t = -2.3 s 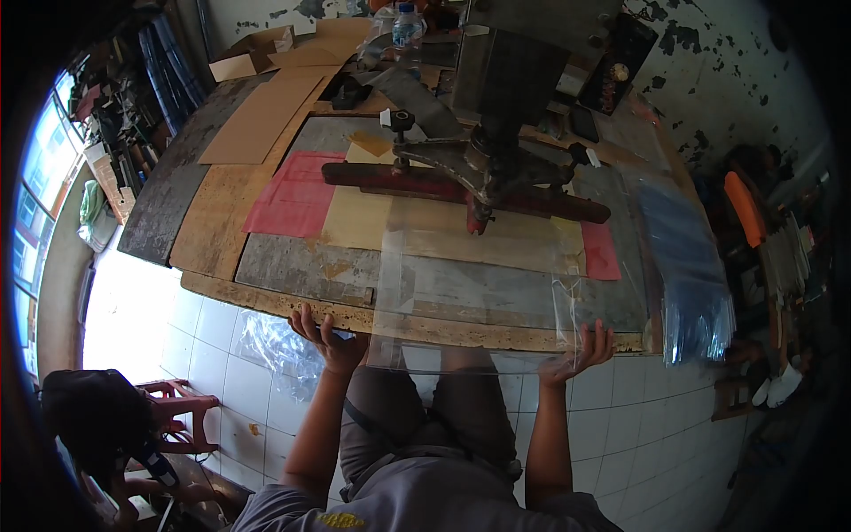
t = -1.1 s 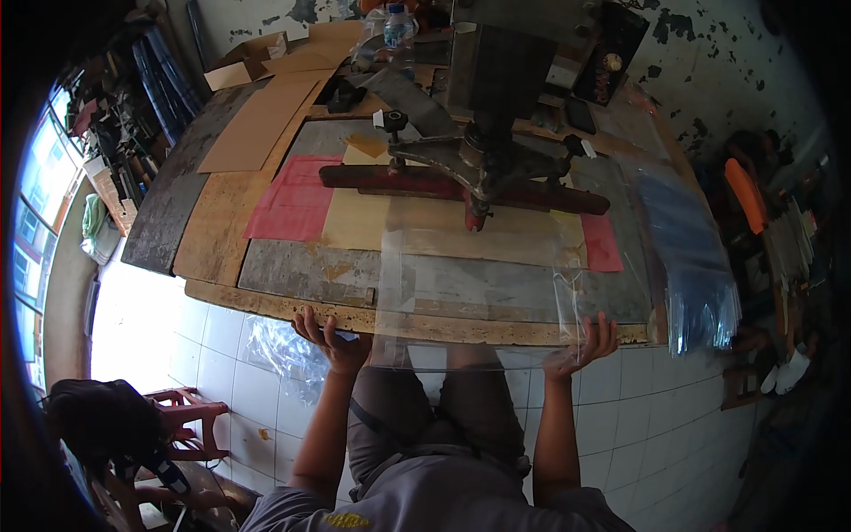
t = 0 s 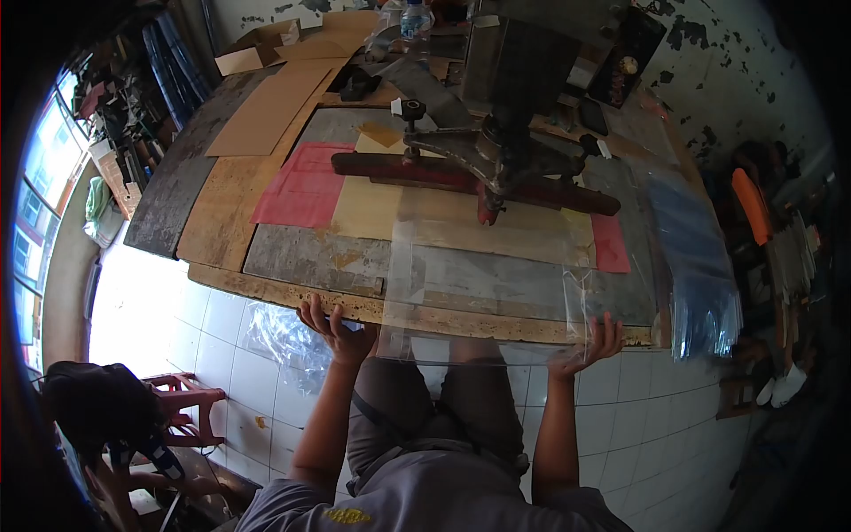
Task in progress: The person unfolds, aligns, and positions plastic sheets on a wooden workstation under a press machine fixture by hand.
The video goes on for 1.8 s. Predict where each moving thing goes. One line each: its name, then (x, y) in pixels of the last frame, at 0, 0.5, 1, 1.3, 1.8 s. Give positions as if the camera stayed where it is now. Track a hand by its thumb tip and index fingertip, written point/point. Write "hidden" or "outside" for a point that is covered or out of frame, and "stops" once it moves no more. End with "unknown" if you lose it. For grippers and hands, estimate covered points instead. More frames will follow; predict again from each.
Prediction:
clear plastic sheet: (484, 277) (484, 277) (484, 277) (490, 275) (485, 305)
left hand: (375, 309)/(336, 306) (372, 307)/(336, 306) (366, 310)/(337, 305) (359, 318)/(339, 304) (333, 296)/(321, 272)
right hand: (578, 351)/(592, 317) (583, 348)/(596, 316) (611, 317)/(609, 304) (587, 238)/(584, 239) (603, 262)/(600, 256)

